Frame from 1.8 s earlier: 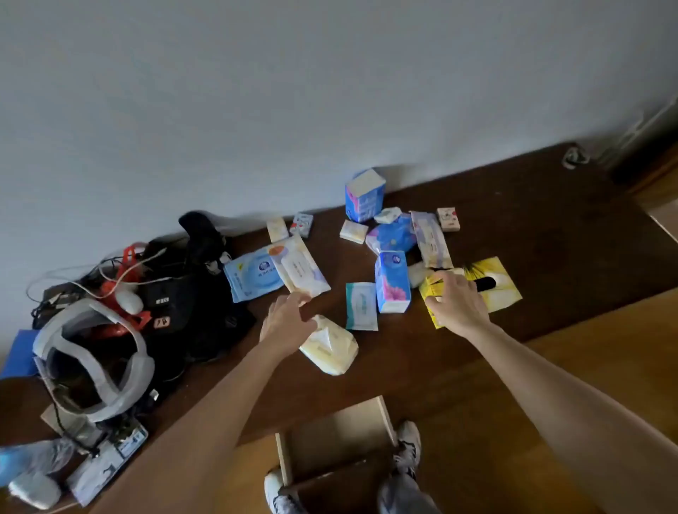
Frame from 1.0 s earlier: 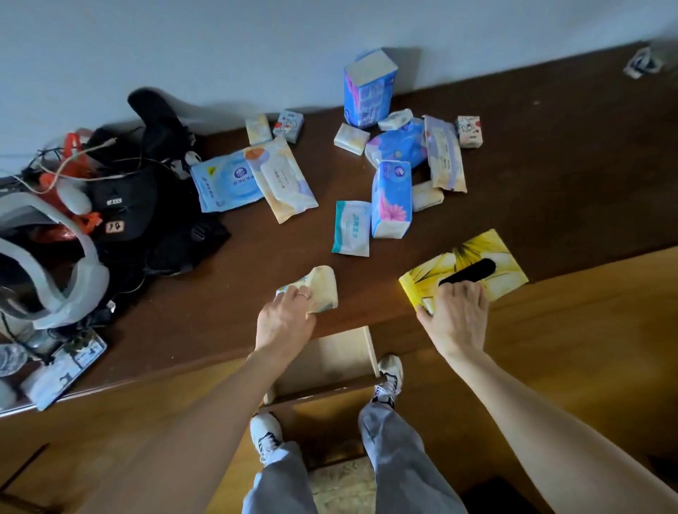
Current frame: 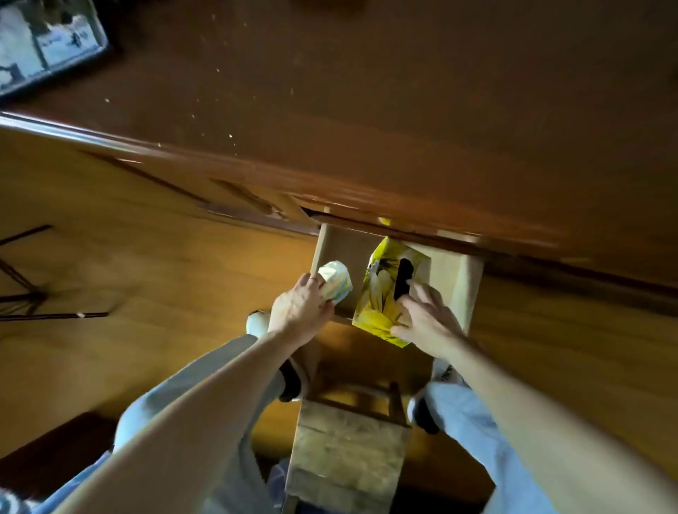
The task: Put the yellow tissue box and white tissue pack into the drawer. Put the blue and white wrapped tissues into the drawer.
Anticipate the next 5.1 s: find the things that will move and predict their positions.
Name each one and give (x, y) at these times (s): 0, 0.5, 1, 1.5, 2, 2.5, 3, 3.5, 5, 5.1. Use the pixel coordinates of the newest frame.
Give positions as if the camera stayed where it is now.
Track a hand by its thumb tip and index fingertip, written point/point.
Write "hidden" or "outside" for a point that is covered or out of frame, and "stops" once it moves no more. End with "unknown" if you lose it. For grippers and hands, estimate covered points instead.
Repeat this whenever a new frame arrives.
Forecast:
yellow floral tissue box: (390, 290) (377, 290) (375, 316) (343, 267) (340, 280) stops
cream-white soft tissue pack: (332, 282) (335, 274) (307, 279) (308, 264) (304, 265) (307, 266) (383, 293) (378, 290) hidden hidden
left hand: (330, 303)/(319, 282) (338, 297)/(333, 280) (315, 287)/(301, 268) (315, 278)/(302, 265) (311, 276)/(297, 269) (318, 280)/(310, 269) (367, 304)/(366, 289) (342, 300)/(336, 299) outside outside
right hand: (390, 328)/(397, 302) (378, 336)/(382, 298) (369, 332)/(389, 302) (339, 297)/(340, 279) (353, 269)/(363, 243) (343, 279)/(370, 252) (392, 281)/(403, 274) (385, 293)/(405, 270) outside outside

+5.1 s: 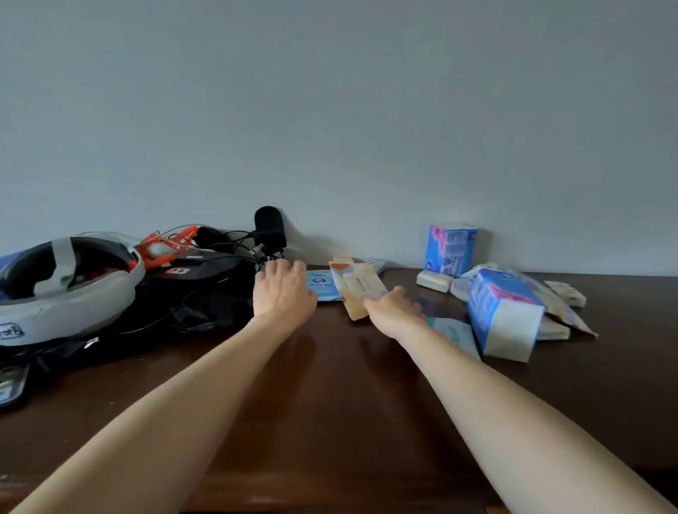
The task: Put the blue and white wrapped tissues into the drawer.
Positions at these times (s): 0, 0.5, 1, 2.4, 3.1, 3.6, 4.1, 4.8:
light blue wet wipes pack: (320, 284) (327, 294) (331, 382) outside outside outside outside outside
white and orange wet wipes pack: (359, 287) (369, 294) (359, 339) outside outside outside outside outside
left hand: (307, 290)/(297, 271) (305, 292)/(306, 282) (289, 351)/(282, 356) outside outside outside outside outside
right hand: (368, 299)/(394, 295) (378, 313)/(393, 305) (379, 344)/(389, 348) outside outside outside outside outside

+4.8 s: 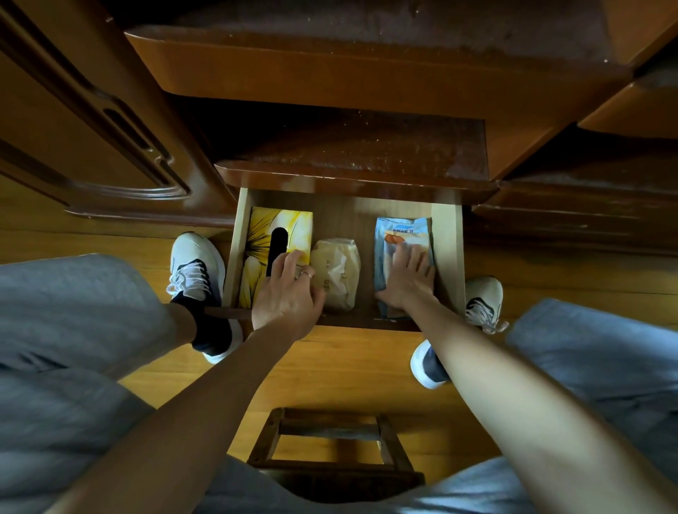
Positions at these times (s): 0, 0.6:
light blue wet wipes pack: (403, 249) (402, 278)
white and orange wet wipes pack: (404, 270) (426, 299)
left hand: (317, 286)/(309, 279) (339, 241)/(344, 215)
right hand: (374, 293)/(403, 241) (406, 251)/(401, 232)

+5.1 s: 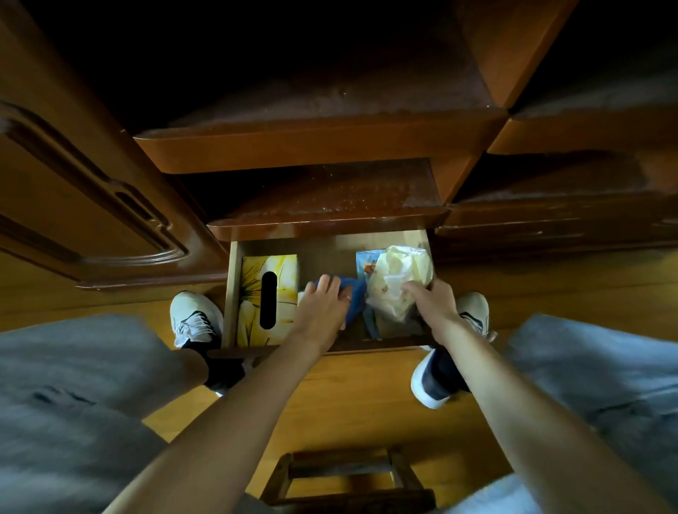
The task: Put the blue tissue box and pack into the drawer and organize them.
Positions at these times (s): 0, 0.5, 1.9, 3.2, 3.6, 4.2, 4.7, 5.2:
cream-white soft tissue pack: (398, 281) (387, 287) (326, 257) (318, 252) (321, 246) (276, 246) stops
blue and pink tissue box: (344, 298) (345, 301) (320, 312) stops
left hand: (340, 320)/(345, 286) (370, 316)/(346, 271) (280, 304)/(272, 283) (309, 263)/(299, 259) (286, 259)/(276, 256) (258, 303)/(258, 282) (271, 297)/(272, 273) outside
right hand: (403, 287)/(405, 284) (393, 292)/(404, 290) (349, 254)/(364, 244) (355, 272)/(359, 272) (337, 252)/(342, 255) (317, 259)/(323, 239) (344, 269)/(337, 258) (445, 81)/(421, 77)

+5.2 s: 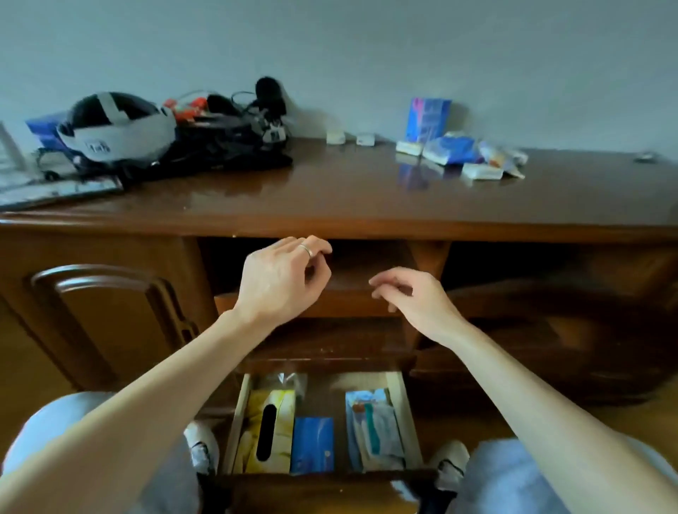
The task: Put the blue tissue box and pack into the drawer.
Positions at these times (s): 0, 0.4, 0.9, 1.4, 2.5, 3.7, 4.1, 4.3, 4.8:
blue and pink tissue box: (427, 119) (427, 119) (427, 119) (417, 119) (368, 154) (265, 401) (283, 408) (247, 398) (302, 408)
crumpled soft blue tissue pack: (450, 149) (450, 149) (450, 149) (450, 149) (419, 124) (338, 420) (349, 420) (311, 412) (264, 417)
left hand: (321, 254)/(327, 248) (339, 167)/(344, 168) (376, 159)/(371, 154) (379, 146)/(370, 135) (381, 160)/(349, 141) (285, 408)/(237, 396) (298, 416)/(256, 409) (265, 398)/(236, 401) (301, 423)/(277, 402)
right hand: (382, 286)/(371, 284) (423, 186)/(415, 180) (409, 130)/(430, 114) (401, 133)/(432, 126) (431, 136)/(432, 142) (355, 449)/(357, 441) (360, 454)/(367, 450) (324, 442)/(322, 439) (299, 402)/(299, 408)

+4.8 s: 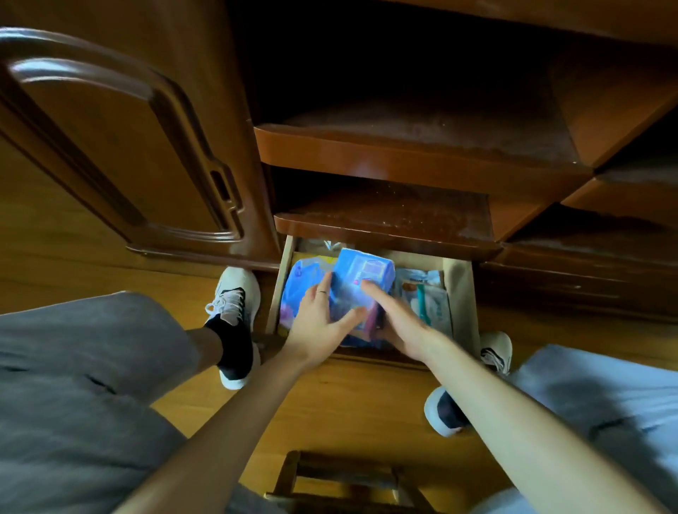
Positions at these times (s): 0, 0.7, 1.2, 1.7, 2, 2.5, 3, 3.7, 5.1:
blue and pink tissue box: (361, 288) (383, 269) (399, 273) (376, 298) (390, 297) (388, 272) (366, 268) (363, 265) (374, 261)
left hand: (363, 308)/(330, 275) (343, 324)/(331, 297) (340, 323)/(331, 298) (379, 284)/(371, 284) (368, 283)/(369, 289) (324, 309)/(311, 288) (320, 314)/(310, 297) (321, 310)/(311, 299) (298, 311)/(298, 291)
right hand: (360, 282)/(355, 285) (394, 252)/(407, 255) (393, 261)/(422, 268) (377, 292)/(388, 282) (391, 299)/(389, 293) (394, 257)/(410, 264) (372, 266)/(389, 262) (360, 276)/(381, 254) (336, 260)/(334, 264)

